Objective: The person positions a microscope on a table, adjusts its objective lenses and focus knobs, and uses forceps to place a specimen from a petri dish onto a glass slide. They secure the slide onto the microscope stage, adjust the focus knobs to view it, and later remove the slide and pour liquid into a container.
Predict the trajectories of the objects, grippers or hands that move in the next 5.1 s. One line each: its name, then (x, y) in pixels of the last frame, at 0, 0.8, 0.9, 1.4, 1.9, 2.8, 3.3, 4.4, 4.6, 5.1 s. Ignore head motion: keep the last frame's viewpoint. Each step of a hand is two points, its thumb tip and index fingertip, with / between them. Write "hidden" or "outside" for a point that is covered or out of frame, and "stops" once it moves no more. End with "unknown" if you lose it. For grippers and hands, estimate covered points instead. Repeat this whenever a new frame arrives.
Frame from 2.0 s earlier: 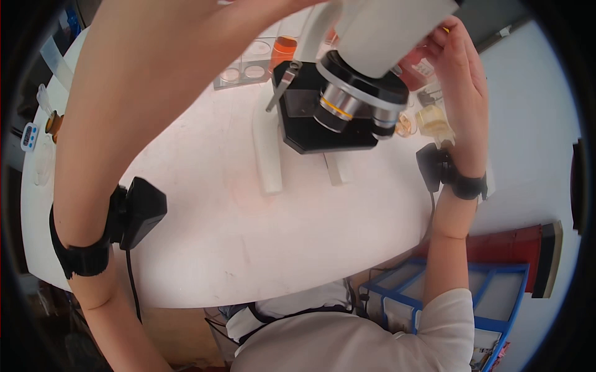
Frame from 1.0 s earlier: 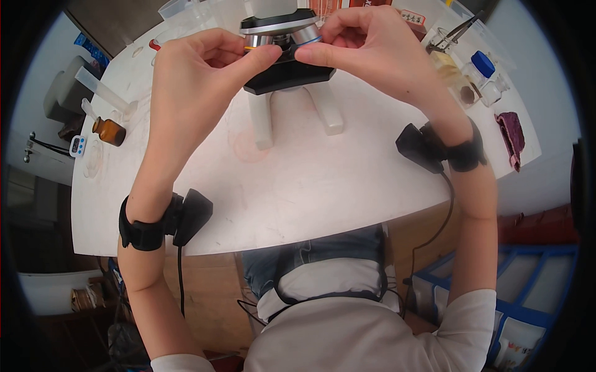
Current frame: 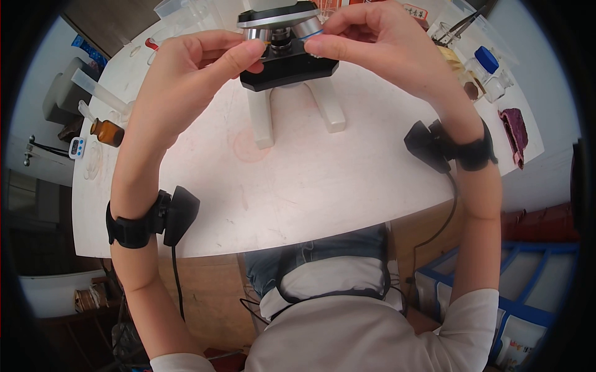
white and black microscope: (285, 46) (289, 51) (289, 50) (289, 50) (292, 49) (326, 98) (332, 75) (287, 73) (284, 69) (277, 29)
left hand: (262, 49)/(257, 50) (265, 85)/(269, 84) (268, 82)/(273, 79) (262, 81)/(270, 74) (264, 75)/(270, 73) (274, 94)/(276, 101) (270, 77)/(278, 75) (266, 90)/(267, 92) (263, 95)/(268, 97) (240, 57)/(247, 19)
right hand: (313, 45)/(325, 52) (321, 76)/(327, 84) (315, 74)/(321, 84) (307, 70)/(309, 79) (319, 77)/(319, 83) (314, 87)/(303, 87) (309, 82)/(299, 75) (316, 83)/(315, 87) (318, 76)/(319, 83) (334, 58)/(300, 16)

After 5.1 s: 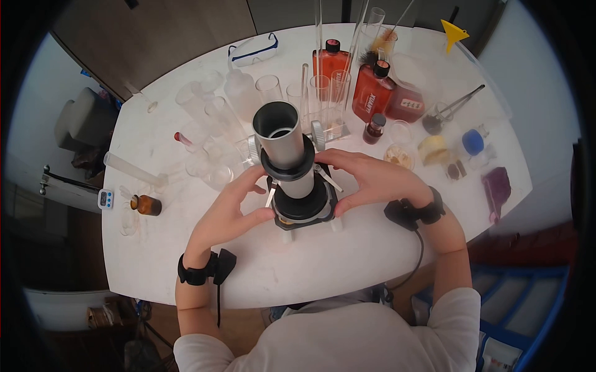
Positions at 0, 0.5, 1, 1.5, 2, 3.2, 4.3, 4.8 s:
white and black microscope: (296, 181) (303, 182) (306, 185) (305, 200) (292, 213) (283, 220) (287, 208) (287, 210)
left hand: (274, 213)/(273, 167) (266, 213)/(273, 174) (262, 215)/(270, 174) (263, 215)/(273, 182) (262, 220)/(267, 190) (269, 206)/(272, 191) (266, 199)/(269, 187) (267, 202)/(268, 189)
right hand: (335, 209)/(312, 155) (338, 198)/(311, 158) (345, 196)/(317, 163) stops

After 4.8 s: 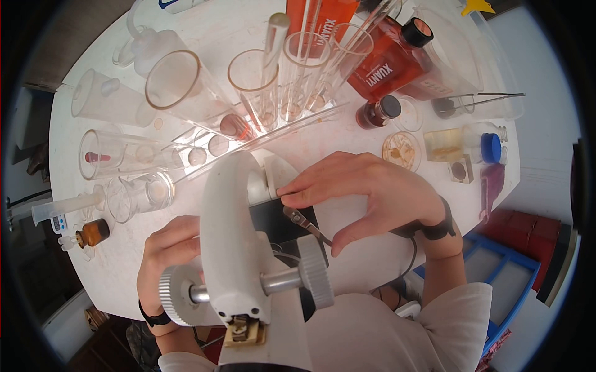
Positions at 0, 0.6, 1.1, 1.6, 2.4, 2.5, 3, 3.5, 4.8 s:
white and black microscope: (258, 286) (260, 284) (268, 284) (309, 253) (319, 250) (316, 251) (262, 274) (242, 264) (243, 247)
left hand: (226, 271)/(223, 239) (230, 271)/(219, 238) (230, 271)/(222, 232) (233, 283)/(221, 227) (235, 287)/(222, 227) (237, 288)/(223, 225) (234, 271)/(221, 219) (224, 271)/(207, 225) (203, 251)/(191, 224)

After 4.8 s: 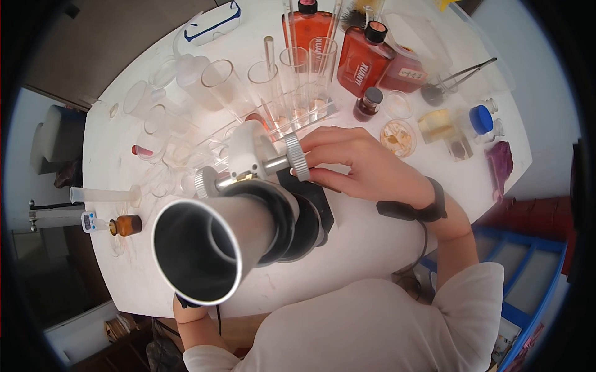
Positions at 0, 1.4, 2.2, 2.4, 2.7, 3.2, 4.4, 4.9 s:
white and black microscope: (261, 209) (290, 199) (288, 200) (284, 204) (278, 227) (271, 240) (270, 247) (266, 246)
left hand: (228, 224)/(219, 199) (250, 238)/(233, 224) (255, 242)/(237, 235) (253, 243)/(238, 237) (254, 248)/(244, 240) (247, 251)/(250, 223) unknown
right hand: (313, 178)/(302, 168) (327, 210)/(347, 183) (325, 217)/(349, 196) (332, 218)/(349, 203) (333, 216)/(342, 200) stops

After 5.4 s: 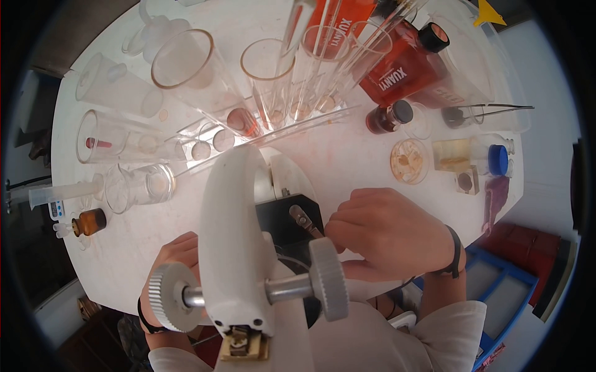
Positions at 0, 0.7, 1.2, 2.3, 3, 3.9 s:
white and black microscope: (255, 296) (297, 247) (292, 235) (281, 282) (281, 276) (275, 294)
right hand: (341, 261)/(346, 244) (322, 275)/(352, 251) (327, 267)/(353, 246) (321, 292)/(338, 279) (322, 287)/(324, 268) (323, 276)/(328, 241)

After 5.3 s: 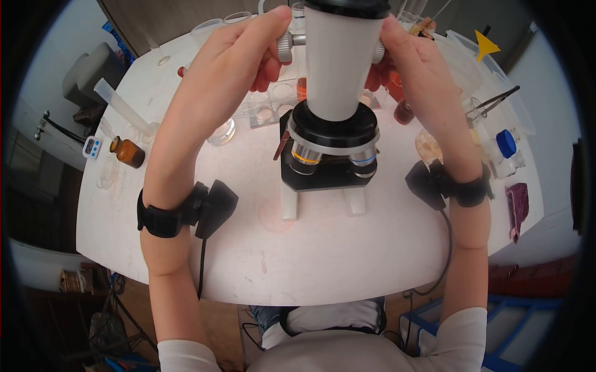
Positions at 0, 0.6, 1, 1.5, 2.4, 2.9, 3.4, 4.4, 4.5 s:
left hand: (268, 17)/(275, 57) (262, 31)/(264, 27) (281, 66)/(276, 25) (280, 41)/(287, 31) (288, 31)/(299, 24) (292, 42)/(295, 27) (288, 36)/(295, 39) (320, 152)/(288, 154) (320, 152)/(287, 156)
right hand: (365, 35)/(362, 67) (374, 63)/(367, 29) (375, 65)/(365, 31) (379, 37)/(356, 40) (377, 45)/(362, 38) (374, 37)/(361, 53) (361, 66)/(360, 29) (362, 62)/(365, 31) (361, 61)/(363, 31)

